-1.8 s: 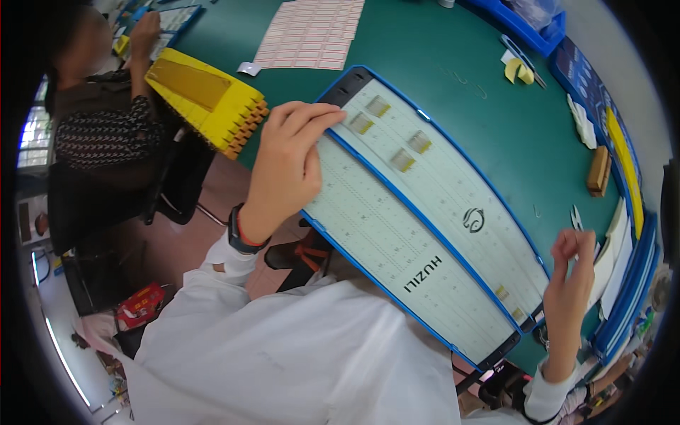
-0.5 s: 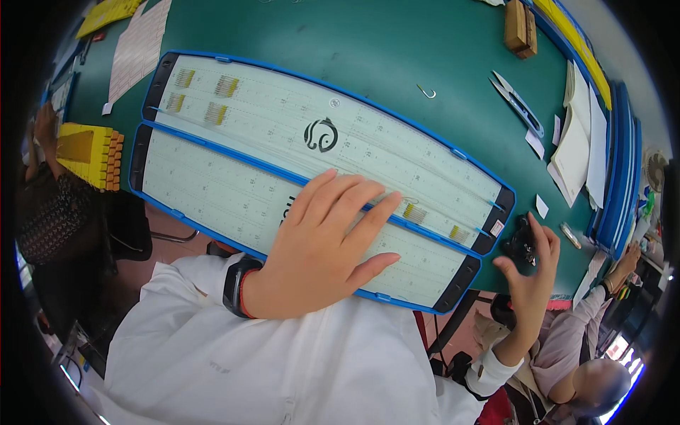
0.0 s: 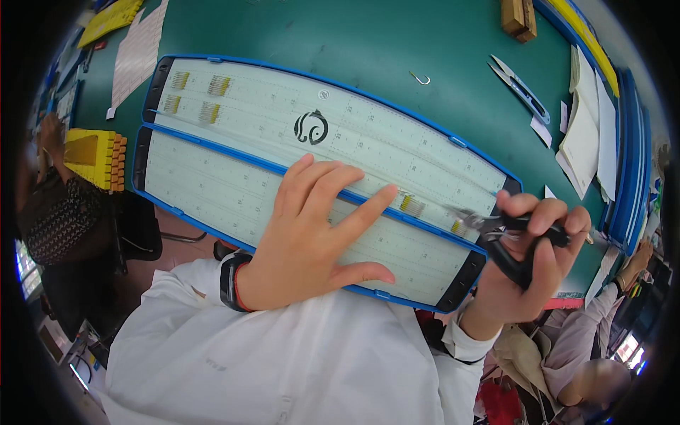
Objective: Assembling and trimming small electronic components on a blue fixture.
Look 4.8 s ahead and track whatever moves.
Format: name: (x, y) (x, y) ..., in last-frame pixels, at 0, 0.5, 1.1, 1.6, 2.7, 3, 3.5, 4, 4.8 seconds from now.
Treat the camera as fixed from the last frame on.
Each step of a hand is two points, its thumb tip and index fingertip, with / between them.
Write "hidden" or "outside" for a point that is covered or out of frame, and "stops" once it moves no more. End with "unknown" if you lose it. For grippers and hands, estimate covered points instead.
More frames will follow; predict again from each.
black-handled pliers: (497, 236) (473, 221) (479, 232) (479, 232) (472, 232) (486, 238) hidden hidden (549, 216)
small fishing hook on line: (421, 80) (421, 80) (421, 80) (421, 80) (421, 80) (421, 80) (421, 80) (451, 87) (462, 227)
left hand: (387, 280)/(390, 197) (391, 287)/(391, 202) (380, 265)/(391, 203) (374, 260)/(390, 204) (382, 283)/(386, 223) (380, 277)/(384, 222) (375, 300)/(383, 233) (375, 293)/(395, 227) (415, 330)/(425, 259)
right hand: (561, 264)/(569, 210) (540, 209)/(522, 216) (542, 219)/(538, 227) (545, 222)/(533, 233) (540, 225)/(528, 234) (559, 240)/(549, 242) (485, 142)/(491, 125) (490, 104)/(476, 86) (472, 226)/(477, 217)

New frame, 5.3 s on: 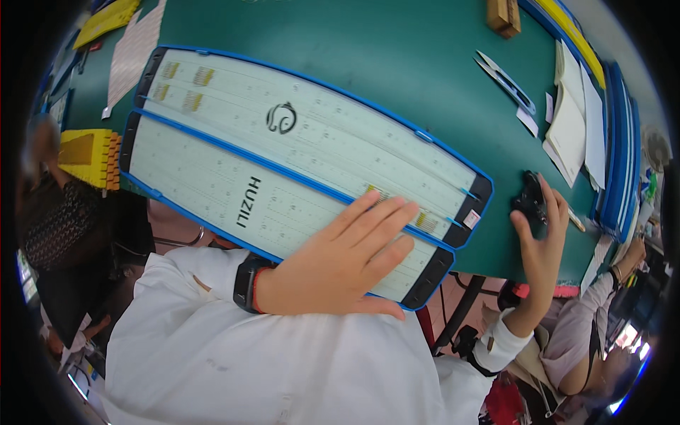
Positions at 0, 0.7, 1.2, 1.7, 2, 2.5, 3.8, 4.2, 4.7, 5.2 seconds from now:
black-handled pliers: (530, 202) (559, 213) (488, 224) (488, 231) (488, 232) (486, 231) (487, 237) (485, 240) (482, 242) (518, 217)
left hand: (401, 315)/(401, 243) (410, 299)/(403, 236) (409, 298)/(396, 241) (412, 292)/(396, 237) (410, 292)/(393, 240) (408, 291)/(386, 246) (411, 291)/(381, 250) (410, 292)/(379, 251) (409, 289)/(379, 251) (374, 290)/(376, 235)
right hand: (515, 215)/(541, 179) (542, 221)/(574, 186) (552, 236)/(537, 213) (557, 233)/(536, 226) (557, 233)/(536, 228) (555, 231)/(535, 222) (558, 240)/(538, 228) (557, 241)/(537, 229) (554, 241)/(534, 231) (500, 228)/(534, 208)

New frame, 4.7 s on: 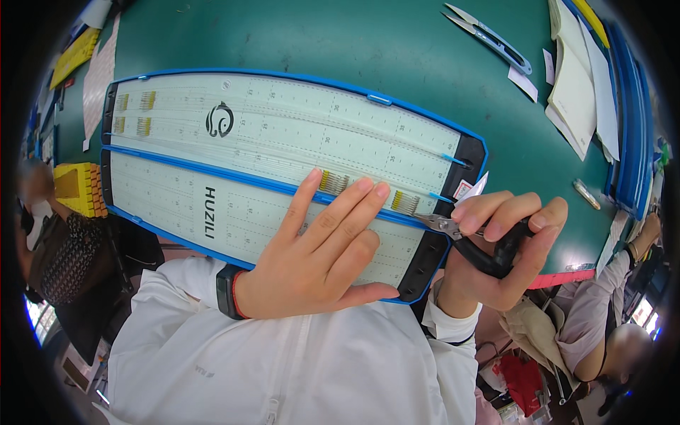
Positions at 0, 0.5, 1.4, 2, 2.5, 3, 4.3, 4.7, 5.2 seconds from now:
blue hinged fishing rig case: (214, 170) (214, 170) (214, 170) (214, 170) (214, 170) (214, 170) (200, 175) (251, 179) (269, 172)
black-handled pliers: (473, 238) (521, 200) stops
left hand: (394, 290)/(353, 252) (360, 289)/(349, 235) (373, 275)/(368, 234) (266, 388)/(274, 387) (130, 192)/(147, 194) (164, 232)/(169, 224) (127, 167)/(121, 143) (123, 164)/(122, 139) (119, 163)/(118, 142)
right hand: (563, 237)/(538, 223) (499, 214)/(539, 188) (568, 272)/(571, 274) outside (531, 27)/(524, 13) (186, 205)/(161, 193) (135, 140)/(142, 130) (359, 2)/outside (369, 15)/outside

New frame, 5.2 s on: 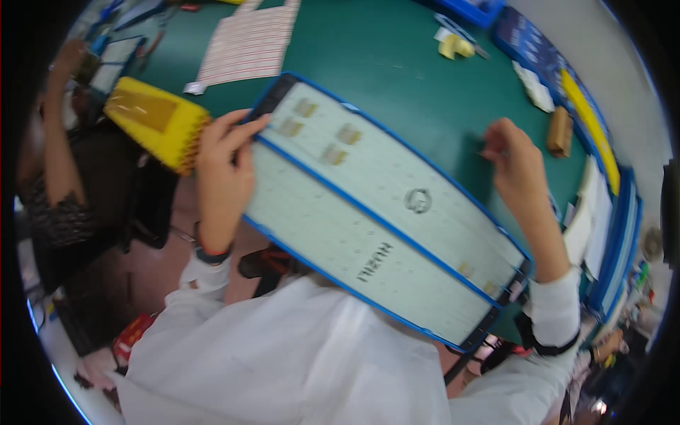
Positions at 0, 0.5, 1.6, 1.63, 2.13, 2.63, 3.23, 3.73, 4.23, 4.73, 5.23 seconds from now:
black-handled pliers: (524, 324) (524, 324) (524, 324) (524, 324) (512, 289) (497, 284) (498, 292) (495, 293) (492, 293) (536, 292) (536, 292)
left hand: (244, 137)/(261, 118) (284, 152)/(298, 126) (435, 297)/(454, 258) (434, 296)/(453, 258) (428, 291)/(451, 256) (428, 295)/(451, 257) (430, 297)/(448, 254) (429, 299)/(449, 254) (426, 302)/(450, 257) (420, 327)/(446, 272) (414, 330)/(463, 275)
right hand: (499, 158)/(489, 135) (482, 281)/(487, 263) (518, 301)/(542, 268) (519, 300)/(542, 269) (554, 299)/(552, 278) (543, 274)/(531, 279) (548, 278)/(537, 287) (547, 279)/(536, 287) (543, 280)/(534, 286) (537, 275)/(545, 270) (517, 156)/(525, 149)

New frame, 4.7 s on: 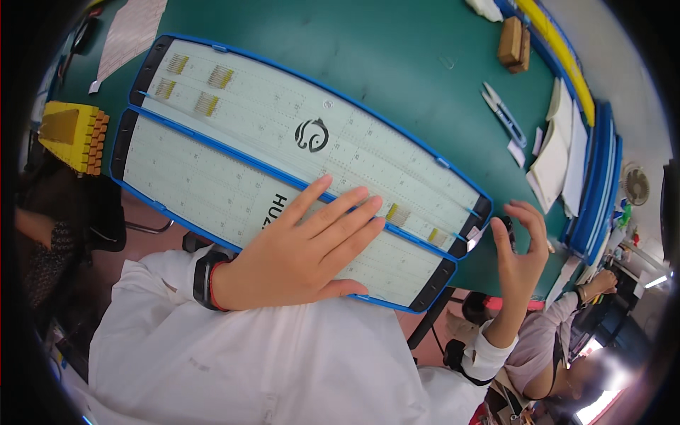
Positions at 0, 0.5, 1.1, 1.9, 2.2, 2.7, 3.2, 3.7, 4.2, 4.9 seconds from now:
blue hinged fishing rig case: (292, 182) (292, 182) (281, 168) stops
black-handled pliers: (509, 231) (509, 231) (509, 231) (509, 231) (536, 242) (478, 250) stops
small fishing hook on line: (447, 64) (455, 71) (450, 245) hidden hidden (448, 229) (449, 228) (448, 229) (444, 228) hidden
left hand: (356, 292)/(376, 222) (354, 294)/(399, 225) (343, 322)/(377, 244) (391, 324)/(411, 257) (403, 309)/(420, 242) (405, 303)/(417, 239) (402, 300)/(407, 248) (403, 301)/(404, 247) (407, 302)/(402, 251) (405, 302)/(395, 260)
right hand: (505, 218)/(516, 213) (465, 74)/(474, 64) (455, 249)/(465, 226) (499, 247)/(528, 222) (513, 243)/(549, 229) (535, 257)/(518, 243) (537, 257)/(518, 251) stops

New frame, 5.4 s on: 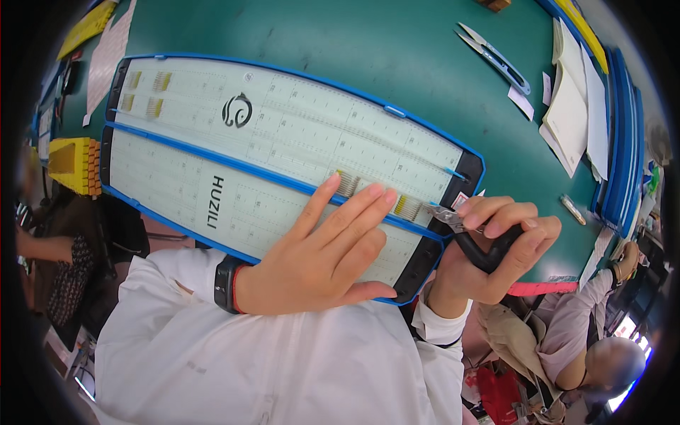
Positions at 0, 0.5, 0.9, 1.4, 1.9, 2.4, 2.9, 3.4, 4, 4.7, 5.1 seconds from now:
black-handled pliers: (473, 232) (473, 237) (469, 240) (466, 242) (509, 220) stops
left hand: (391, 291)/(368, 244) (390, 290)/(368, 246) (388, 291)/(367, 247) (387, 290)/(365, 246) (311, 291)/(299, 176) (323, 272)/(304, 164) (338, 281)/(323, 175) (336, 271)/(319, 170) (342, 262)/(326, 164) (341, 263)/(325, 166) (344, 310)/(376, 249)
right hand: (548, 238)/(525, 225) (555, 247)/(531, 231) (551, 250)/(527, 233) (546, 247)/(522, 232) (475, 207)/(509, 186) (546, 291)/(554, 289) (546, 276)/(547, 278) (541, 278)/(543, 282) (544, 274)/(547, 277) (553, 270)/(551, 274) (518, 323)/(516, 327)

